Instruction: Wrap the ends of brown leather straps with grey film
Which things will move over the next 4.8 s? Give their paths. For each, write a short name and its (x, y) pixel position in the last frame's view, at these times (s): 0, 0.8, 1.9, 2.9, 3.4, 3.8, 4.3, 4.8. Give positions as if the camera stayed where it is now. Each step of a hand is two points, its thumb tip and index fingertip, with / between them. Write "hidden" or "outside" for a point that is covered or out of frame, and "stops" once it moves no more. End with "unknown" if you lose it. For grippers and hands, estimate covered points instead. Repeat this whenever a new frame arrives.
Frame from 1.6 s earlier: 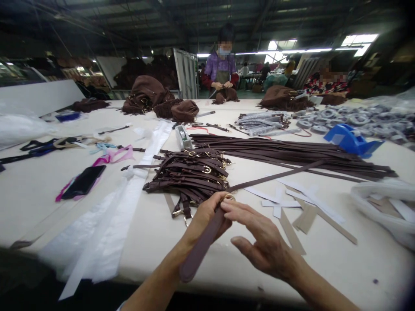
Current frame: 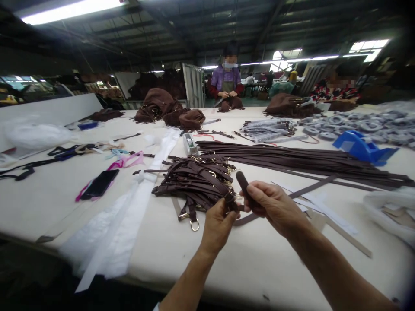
brown leather strap with gold buckle: (245, 206) (241, 216) (199, 190) (176, 219) (193, 204) (207, 191) (215, 199) (215, 206)
translucent grey film sleeve: hidden hidden hidden hidden hidden (145, 277) (175, 262) (189, 249)
left hand: (241, 209)/(240, 202) (236, 218)/(240, 214) (171, 239)/(170, 221) (166, 209)/(174, 207) unknown
right hand: (247, 189)/(243, 201) (232, 204)/(235, 209) (187, 185)/(193, 191) (162, 225)/(163, 228) unknown

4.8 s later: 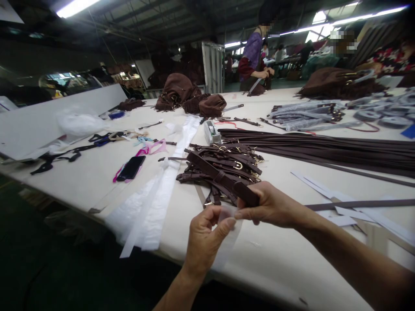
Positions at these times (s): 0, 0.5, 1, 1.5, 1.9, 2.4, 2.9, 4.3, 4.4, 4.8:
brown leather strap with gold buckle: (254, 200) (255, 204) (258, 207) (253, 212) (264, 213) (265, 228) (266, 236) (260, 233) (259, 229) (297, 221)
translucent grey film sleeve: (226, 242) (227, 244) (229, 236) (228, 240) (229, 256) (239, 257) (241, 261) (226, 262) (229, 253) (210, 250)
left hand: (233, 217)/(230, 216) (228, 216)/(231, 216) (233, 221)/(227, 231) (225, 225)/(230, 228) (237, 244)/(236, 240) (248, 262)/(239, 251) (252, 263)/(239, 261) (251, 274)/(245, 275) (248, 264)/(242, 270) (222, 258)/(226, 249)
right hand: (235, 219)/(244, 216) (234, 219)/(235, 219) (237, 221)/(228, 211) (236, 224)/(232, 215) (249, 226)/(246, 224) (252, 248)/(260, 244) (265, 250)/(265, 254) (257, 244)/(256, 246) (254, 241)/(256, 243) (291, 229)/(272, 224)

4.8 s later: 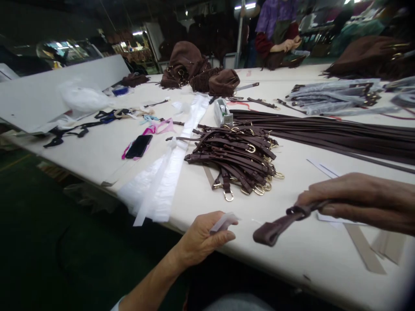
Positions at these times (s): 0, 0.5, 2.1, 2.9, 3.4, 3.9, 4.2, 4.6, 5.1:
brown leather strap with gold buckle: (327, 204) (313, 204) hidden (295, 213) (295, 215) (294, 211) (293, 214) (286, 209) (276, 206)
translucent grey film sleeve: (222, 225) (222, 234) (240, 233) (243, 225) (245, 217) (252, 220) (256, 224) (240, 216) (241, 218)
left hand: (234, 233)/(238, 225) (241, 247)/(241, 230) (249, 247)/(247, 222) (242, 225)/(245, 223) (242, 216)/(249, 212) (251, 210)/(254, 216) (258, 215)/(262, 221) (256, 223)/(249, 203) (245, 214)/(248, 211)
right hand: (321, 211)/(293, 206) (307, 211)/(286, 209) unknown

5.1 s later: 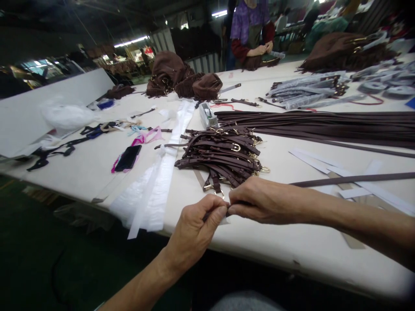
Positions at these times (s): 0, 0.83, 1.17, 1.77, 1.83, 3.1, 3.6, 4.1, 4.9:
brown leather strap with gold buckle: (253, 200) (204, 209) (203, 229) (216, 216) (217, 213) hidden hidden hidden (204, 261)
translucent grey film sleeve: (222, 216) hidden hidden outside outside hidden hidden hidden outside
right hand: (232, 210)/(241, 216) (215, 236)/(206, 215) (204, 244)/(204, 236) (197, 234)/(205, 222) (203, 231)/(210, 220) unknown

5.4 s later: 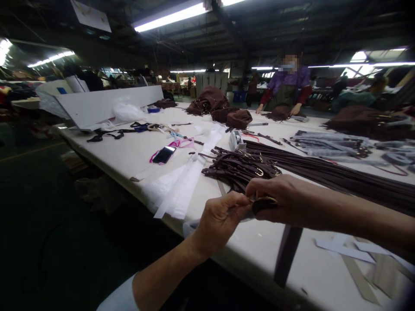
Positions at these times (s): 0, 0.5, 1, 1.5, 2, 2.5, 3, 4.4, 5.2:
brown leather strap with gold buckle: (266, 205) (268, 196) (264, 196) (256, 204) (252, 183) (232, 185) (217, 170) (212, 197) (221, 201)
translucent grey film sleeve: (193, 229) (241, 213) (245, 211) (240, 214) (210, 230) (213, 227) (205, 229) (217, 246) (226, 242)
left hand: (250, 207)/(252, 205) (247, 197)/(247, 202) (253, 200)/(249, 198) (253, 217)/(249, 224) (248, 210)/(238, 209) (240, 201)/(229, 199) (228, 188)/(220, 191) (204, 166)/(219, 172) (209, 189)/(208, 193)
right hand: (262, 212)/(253, 204) (265, 208)/(266, 204) (258, 206)/(253, 207) (255, 212)/(248, 213) (265, 183)/(258, 183) (254, 166)/(254, 171) (243, 153)/(242, 157) (211, 193)/(207, 202) (213, 199)/(214, 207)

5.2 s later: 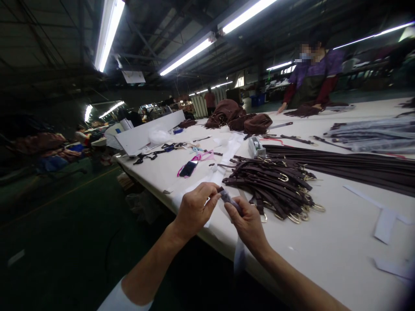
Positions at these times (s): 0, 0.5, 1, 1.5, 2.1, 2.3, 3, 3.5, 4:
brown leather strap with gold buckle: (232, 206) (236, 224) (224, 231) (214, 231) (209, 246) (202, 234) (200, 228) (224, 236) (196, 201)
translucent grey film sleeve: (239, 242) (229, 215) (214, 231) (208, 237) (203, 251) (199, 236) (200, 228) (224, 236) (196, 201)
left hand: (219, 195)/(219, 199) (201, 180)/(207, 184) (232, 230)/(221, 241) (213, 231)/(208, 246) (208, 242)/(206, 262) (195, 237)/(197, 245) (197, 218)/(210, 208) (217, 259)/(222, 270) (193, 177)/(194, 167)
right hand: (226, 204)/(228, 212) (229, 219)/(227, 225) (221, 226)/(220, 228) (218, 234)/(213, 229) (225, 246)/(215, 236) (218, 238)/(211, 232) (222, 262)/(211, 240) (228, 223)/(226, 228) (221, 252)/(219, 231)

